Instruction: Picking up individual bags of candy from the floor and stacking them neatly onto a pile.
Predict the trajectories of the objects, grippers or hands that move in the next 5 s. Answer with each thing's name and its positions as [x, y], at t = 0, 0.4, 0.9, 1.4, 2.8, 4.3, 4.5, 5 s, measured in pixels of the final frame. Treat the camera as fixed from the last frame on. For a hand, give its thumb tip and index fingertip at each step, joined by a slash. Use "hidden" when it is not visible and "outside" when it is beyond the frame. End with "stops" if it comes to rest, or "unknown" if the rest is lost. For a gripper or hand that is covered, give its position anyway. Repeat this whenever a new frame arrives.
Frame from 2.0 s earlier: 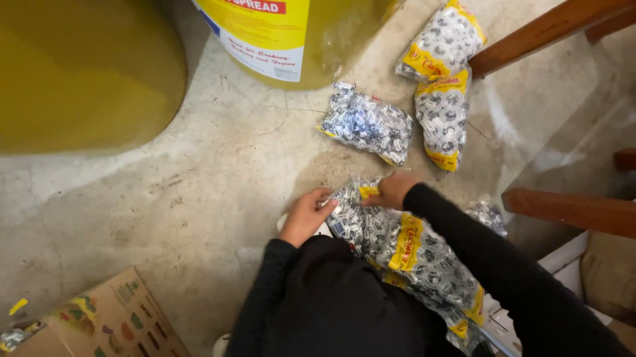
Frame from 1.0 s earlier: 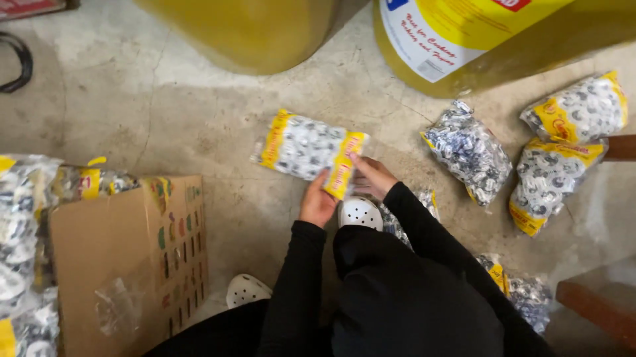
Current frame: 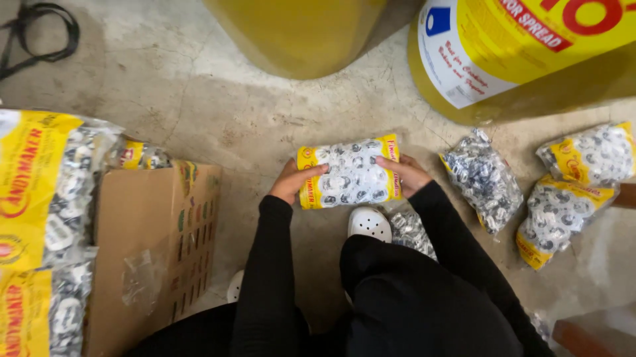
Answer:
yellow-edged bag of black-and-white candies: [349, 174] [351, 125] outside outside hidden hidden hidden hidden
yellow-edged bag of black-and-white candies: hidden hidden hidden hidden [431, 246] [344, 167] [346, 177] [352, 155]
left hand: [324, 169]/[325, 160] [314, 121]/[319, 115] outside outside [359, 216]/[351, 199] [315, 175]/[314, 177] [314, 172]/[321, 174] [319, 159]/[328, 141]
right hand: [383, 160]/[379, 159] [389, 129]/[379, 107] [80, 230]/[56, 208] outside [437, 215]/[436, 207] [376, 152]/[386, 152] [367, 170]/[369, 166] [387, 166]/[382, 144]

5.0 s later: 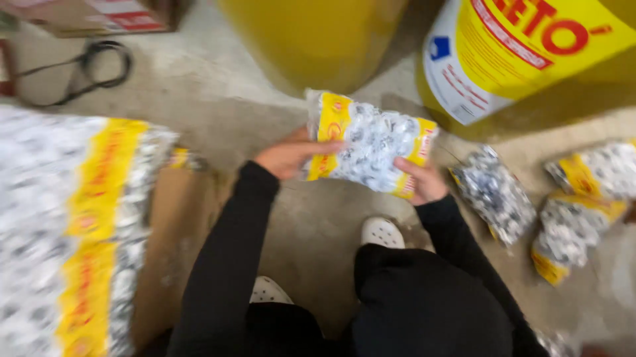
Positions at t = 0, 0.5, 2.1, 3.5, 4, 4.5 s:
yellow-edged bag of black-and-white candies: [370, 145] [186, 164] hidden hidden hidden outside
yellow-edged bag of black-and-white candies: [602, 290] [602, 290] [602, 290] [395, 168] [392, 178] [319, 172]
left hand: [339, 147]/[347, 134] [106, 171]/[120, 147] unknown
right hand: [402, 164]/[397, 144] [316, 98]/[291, 89] [374, 197]/[394, 195] [414, 173]/[433, 168] [393, 191]/[390, 177] [378, 170]/[388, 154]

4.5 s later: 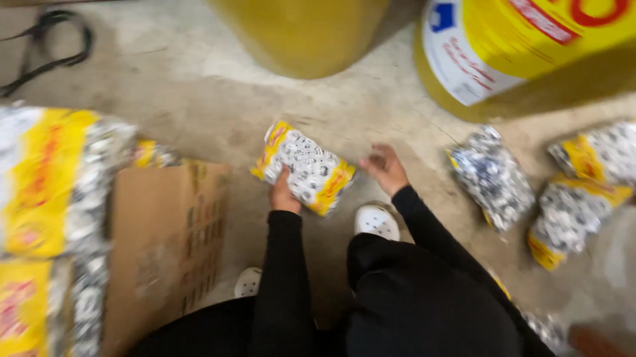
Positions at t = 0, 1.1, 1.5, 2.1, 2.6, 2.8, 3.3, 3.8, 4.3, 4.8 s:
yellow-edged bag of black-and-white candies: [303, 168] outside outside outside outside outside outside hidden hidden hidden
yellow-edged bag of black-and-white candies: [491, 179] [491, 179] [491, 179] [491, 179] [491, 179] [491, 179] [491, 179] [491, 179] [517, 217] [432, 194]
left hand: [290, 166]/[290, 159] outside outside outside outside outside outside [178, 318]/[157, 291] [390, 226]/[385, 205] [367, 222]/[363, 216]

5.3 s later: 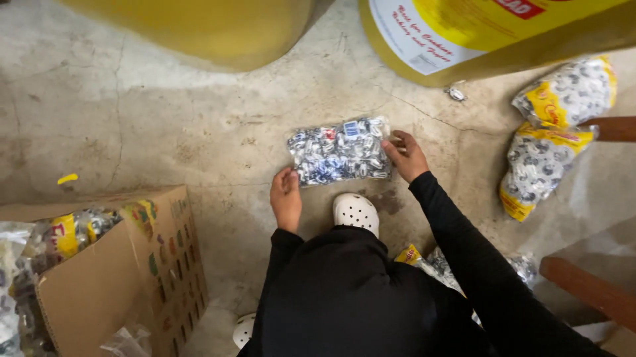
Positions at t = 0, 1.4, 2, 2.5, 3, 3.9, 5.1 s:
yellow-edged bag of black-and-white candies: [340, 152] [304, 153] [313, 174] [281, 156] [284, 159] [293, 155] outside
left hand: [294, 174]/[289, 170] [264, 193]/[264, 188] [247, 206]/[244, 203] [273, 191]/[261, 177] [310, 192]/[277, 175] [284, 178]/[276, 172] outside
right hand: [385, 145]/[398, 129] [352, 137]/[352, 135] [362, 133]/[355, 125] [317, 175]/[298, 157] [313, 192]/[293, 169] [318, 142]/[320, 144] outside

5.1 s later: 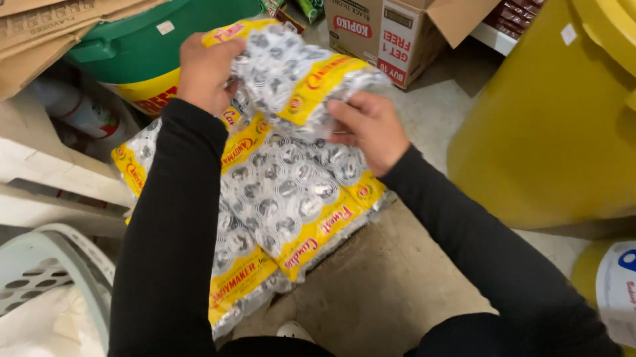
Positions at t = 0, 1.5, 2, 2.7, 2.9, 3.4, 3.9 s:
yellow-edged bag of black-and-white candies: outside outside outside [496, 332] [466, 304] [453, 308] [456, 299]
left hand: [240, 37]/[226, 30] [544, 279]/[562, 239] [471, 349]/[467, 337] [454, 345]/[451, 335] [431, 310]/[424, 302] [409, 312]/[407, 300] [445, 327]/[440, 295]
right hand: [337, 104]/[332, 109] outside outside [489, 350]/[493, 320] [521, 336]/[530, 324] [490, 334]/[489, 328] [450, 321]/[478, 304]

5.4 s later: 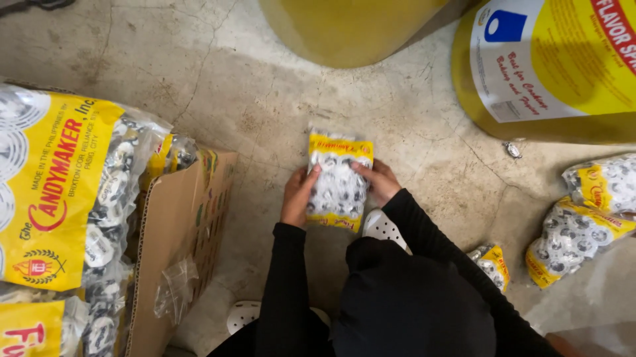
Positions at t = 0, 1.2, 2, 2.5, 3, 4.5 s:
yellow-edged bag of black-and-white candies: [339, 182] [340, 229] [233, 306] hidden hidden hidden
left hand: [318, 168]/[318, 165] [341, 195]/[336, 163] [278, 178]/[250, 125] outside unknown
right hand: [355, 165]/[355, 160] [364, 197]/[381, 169] [384, 171]/[377, 107] [207, 300]/[148, 200] outside [367, 222]/[361, 209]

